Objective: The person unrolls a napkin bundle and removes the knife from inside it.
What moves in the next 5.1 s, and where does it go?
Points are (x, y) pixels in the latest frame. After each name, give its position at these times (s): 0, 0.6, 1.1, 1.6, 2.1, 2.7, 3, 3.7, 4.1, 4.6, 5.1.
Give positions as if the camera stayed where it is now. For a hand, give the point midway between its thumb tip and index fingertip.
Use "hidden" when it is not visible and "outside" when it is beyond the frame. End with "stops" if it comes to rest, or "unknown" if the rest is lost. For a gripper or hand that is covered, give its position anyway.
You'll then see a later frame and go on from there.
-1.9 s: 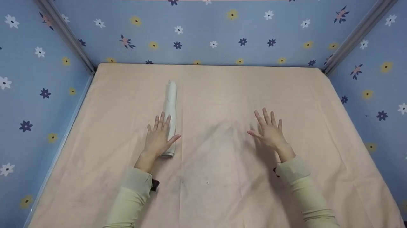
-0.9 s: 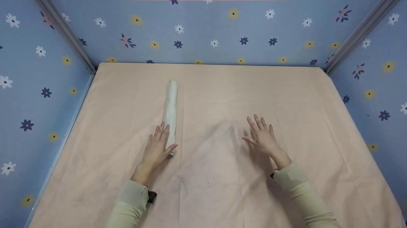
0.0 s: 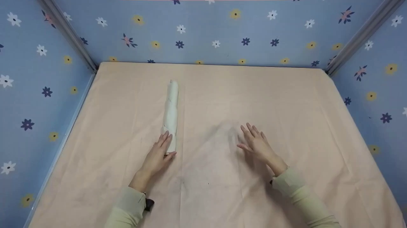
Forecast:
left hand: (169, 140) (169, 142) (169, 142) (168, 141) (169, 143) (169, 144) (167, 143) (165, 143) (164, 142) (163, 141) (159, 141)
right hand: (235, 132) (232, 134) (227, 136) (219, 137) unknown

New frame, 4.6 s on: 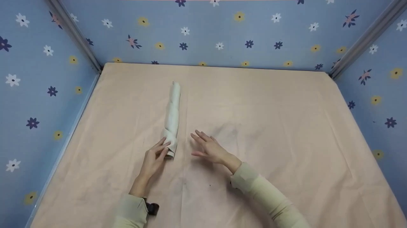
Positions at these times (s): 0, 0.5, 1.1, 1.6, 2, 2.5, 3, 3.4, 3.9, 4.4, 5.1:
left hand: (165, 142) (161, 141) (157, 141) (155, 141) (154, 141) (152, 140) (154, 140) (160, 140) (165, 141) (163, 140) (154, 140)

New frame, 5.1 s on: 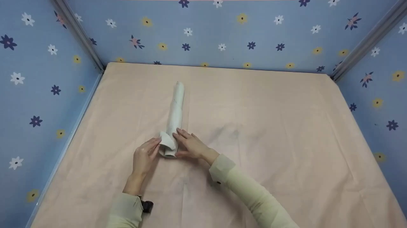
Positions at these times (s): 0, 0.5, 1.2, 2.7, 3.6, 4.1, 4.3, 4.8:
left hand: (156, 140) (149, 141) (146, 136) (136, 138) (150, 142) (154, 143) stops

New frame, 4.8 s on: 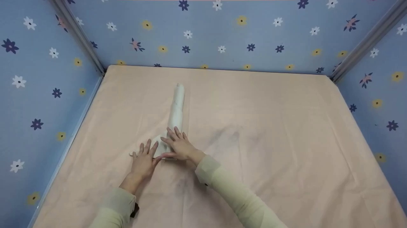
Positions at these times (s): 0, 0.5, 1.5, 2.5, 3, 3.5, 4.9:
pale rolled cloth napkin: (176, 124) (176, 125) (178, 126) (180, 129) (183, 130) hidden (184, 129)

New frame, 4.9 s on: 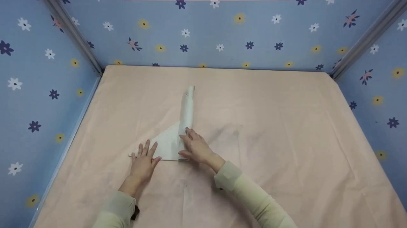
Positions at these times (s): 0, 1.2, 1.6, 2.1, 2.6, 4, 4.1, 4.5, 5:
right hand: (175, 141) (169, 134) unknown

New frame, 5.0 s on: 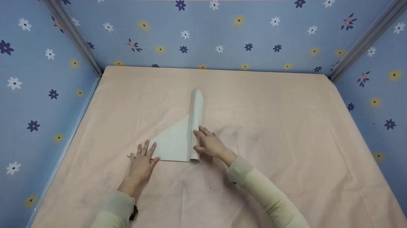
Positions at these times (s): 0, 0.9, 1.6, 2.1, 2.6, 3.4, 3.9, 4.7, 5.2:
right hand: (189, 136) (193, 136) (196, 136) (197, 136) (191, 136) (180, 135) (182, 138) (186, 138) (189, 139)

